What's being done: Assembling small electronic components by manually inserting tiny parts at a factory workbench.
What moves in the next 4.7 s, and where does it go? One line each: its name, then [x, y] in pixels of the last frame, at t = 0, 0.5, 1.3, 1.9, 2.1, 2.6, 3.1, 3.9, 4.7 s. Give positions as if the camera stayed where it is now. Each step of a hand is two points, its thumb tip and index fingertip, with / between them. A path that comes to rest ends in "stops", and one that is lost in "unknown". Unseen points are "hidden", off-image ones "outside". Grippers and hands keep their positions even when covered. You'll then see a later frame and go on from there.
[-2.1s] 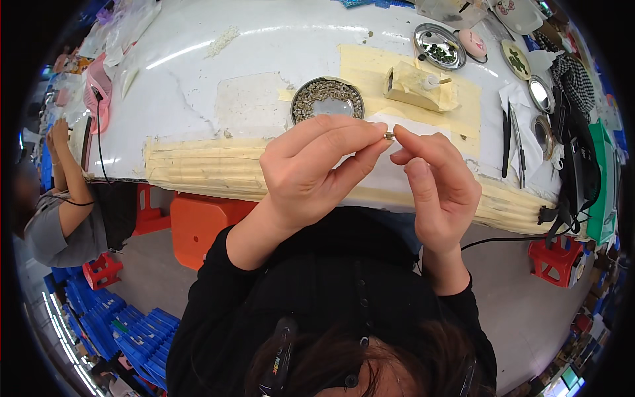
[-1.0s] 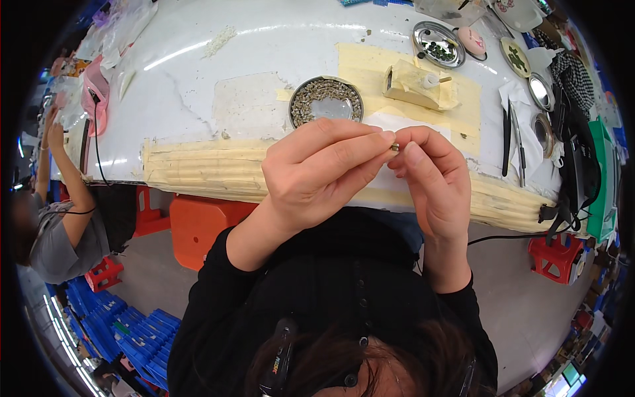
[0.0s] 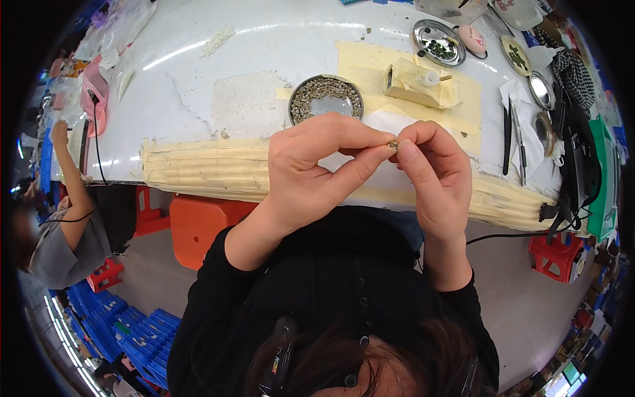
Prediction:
small metal component: [393, 145] [395, 144] [398, 146] [389, 140] [392, 143] [385, 126] [388, 130] [399, 146] [394, 126]
left hand: [378, 153]/[383, 137] [381, 144]/[388, 144] [375, 147]/[387, 131] [380, 147]/[376, 131] [382, 150]/[379, 135] [376, 137]/[375, 117] [375, 134]/[382, 114] [384, 153]/[388, 134] [378, 132]/[382, 118]
right hand: [401, 149]/[398, 146] [401, 151]/[400, 138] [400, 151]/[401, 138] [397, 153]/[403, 130] [397, 149]/[402, 138] [391, 149]/[393, 125] [391, 151]/[396, 125] [411, 145]/[401, 147] [450, 121]/[450, 109]

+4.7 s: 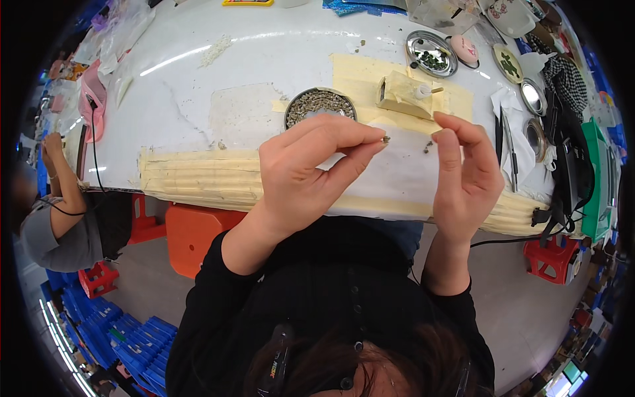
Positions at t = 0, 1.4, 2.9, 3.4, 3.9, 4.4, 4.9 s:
small metal component: [385, 139] [389, 136] [386, 134] [382, 134] [387, 149] [390, 151] [387, 143]
glue needle with tan handle: [436, 90] [439, 127] [452, 87] [428, 81] stops
right hand: [439, 132]/[439, 121] [450, 128]/[441, 123] [461, 87]/[465, 83] [399, 145]/[390, 131] [398, 139]/[381, 146] [399, 142]/[382, 149] [386, 144]/[397, 142]

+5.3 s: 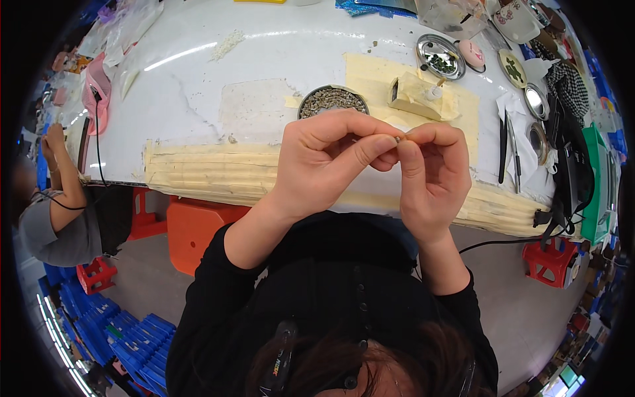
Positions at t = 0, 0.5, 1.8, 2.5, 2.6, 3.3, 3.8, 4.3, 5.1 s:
left hand: [383, 141]/[393, 132] [377, 134]/[388, 126] [376, 148]/[380, 143] [384, 148]/[390, 139] [387, 144]/[392, 137] [379, 136]/[385, 140] [383, 146]/[385, 149] [379, 134]/[384, 137] [372, 129]/[380, 134]
right hand: [400, 142]/[408, 140] [391, 147]/[402, 134] [394, 145]/[403, 138] [408, 147]/[406, 136] [410, 144]/[411, 134] [397, 146]/[405, 141] [399, 151]/[405, 142] [397, 144]/[401, 137] [391, 144]/[396, 135]

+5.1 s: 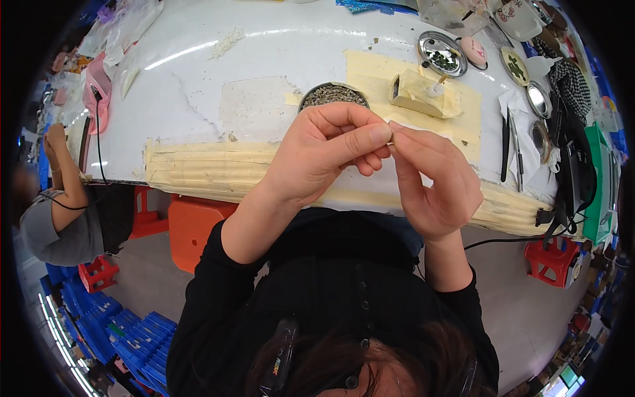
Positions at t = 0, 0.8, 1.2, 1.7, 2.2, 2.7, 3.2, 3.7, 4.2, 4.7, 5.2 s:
small metal component: [391, 140] [395, 139] [398, 151] [394, 139] [389, 138] [386, 141] [388, 140] [390, 142] [392, 144] [390, 144] [390, 138]
left hand: [374, 126]/[382, 131] [378, 129]/[387, 133] [384, 145]/[386, 149] [377, 132]/[385, 136] [374, 127]/[381, 134] [370, 130]/[381, 137] [373, 129]/[377, 137] [373, 131]/[383, 137] [373, 134]/[384, 140] [373, 132]/[384, 139] [372, 125]/[378, 135]
right hand: [393, 141]/[398, 132] [395, 144]/[402, 135] [398, 152]/[403, 135] [392, 144]/[399, 134] [387, 141]/[395, 133] [386, 143]/[394, 136] [386, 143]/[396, 138] [388, 144]/[398, 136] [385, 151]/[397, 143] [388, 154]/[397, 141] [382, 155]/[390, 145]

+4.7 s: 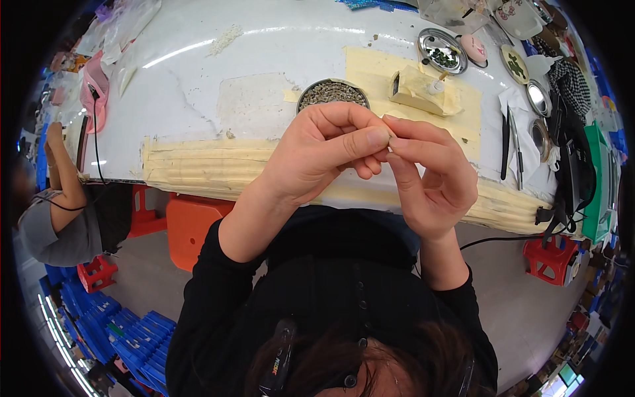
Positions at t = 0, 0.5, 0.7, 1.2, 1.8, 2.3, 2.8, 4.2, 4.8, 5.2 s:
left hand: [373, 130]/[383, 136] [372, 123]/[378, 132] [375, 127]/[381, 137] [379, 143]/[387, 149] [371, 127]/[376, 139] [379, 132]/[382, 143] [371, 132]/[384, 140] [374, 128]/[379, 140] [377, 136]/[386, 142] [377, 129]/[380, 141]
right hand: [388, 151]/[397, 138] [382, 153]/[389, 143] [388, 151]/[401, 136] [392, 149]/[401, 134] [379, 152]/[391, 126] [393, 147]/[402, 130] [387, 145]/[397, 134] [383, 144]/[396, 138] stops

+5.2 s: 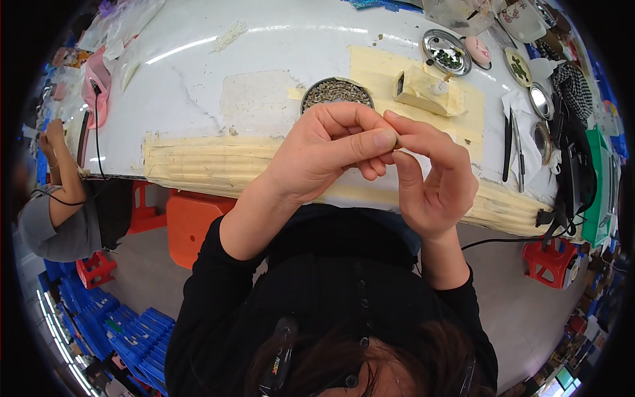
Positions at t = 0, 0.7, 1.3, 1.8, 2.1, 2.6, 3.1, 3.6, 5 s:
small metal component: [397, 142] [420, 179] [422, 174] [419, 170] [417, 167] [419, 171] [422, 176] [422, 176] [412, 164]
left hand: [381, 129]/[385, 140] [402, 170]/[408, 180] [407, 164]/[412, 175] [406, 159]/[408, 172] [401, 155]/[406, 168] [405, 166]/[413, 173] [406, 166]/[414, 174] [406, 168]/[413, 175] [396, 156]/[404, 167]
right hand: [392, 148]/[404, 139] [407, 191]/[421, 182] [412, 183]/[425, 172] [415, 179]/[425, 163] [408, 178]/[420, 163] [416, 174]/[425, 161] [417, 173]/[428, 162] [423, 171]/[431, 150] [410, 167]/[418, 159]

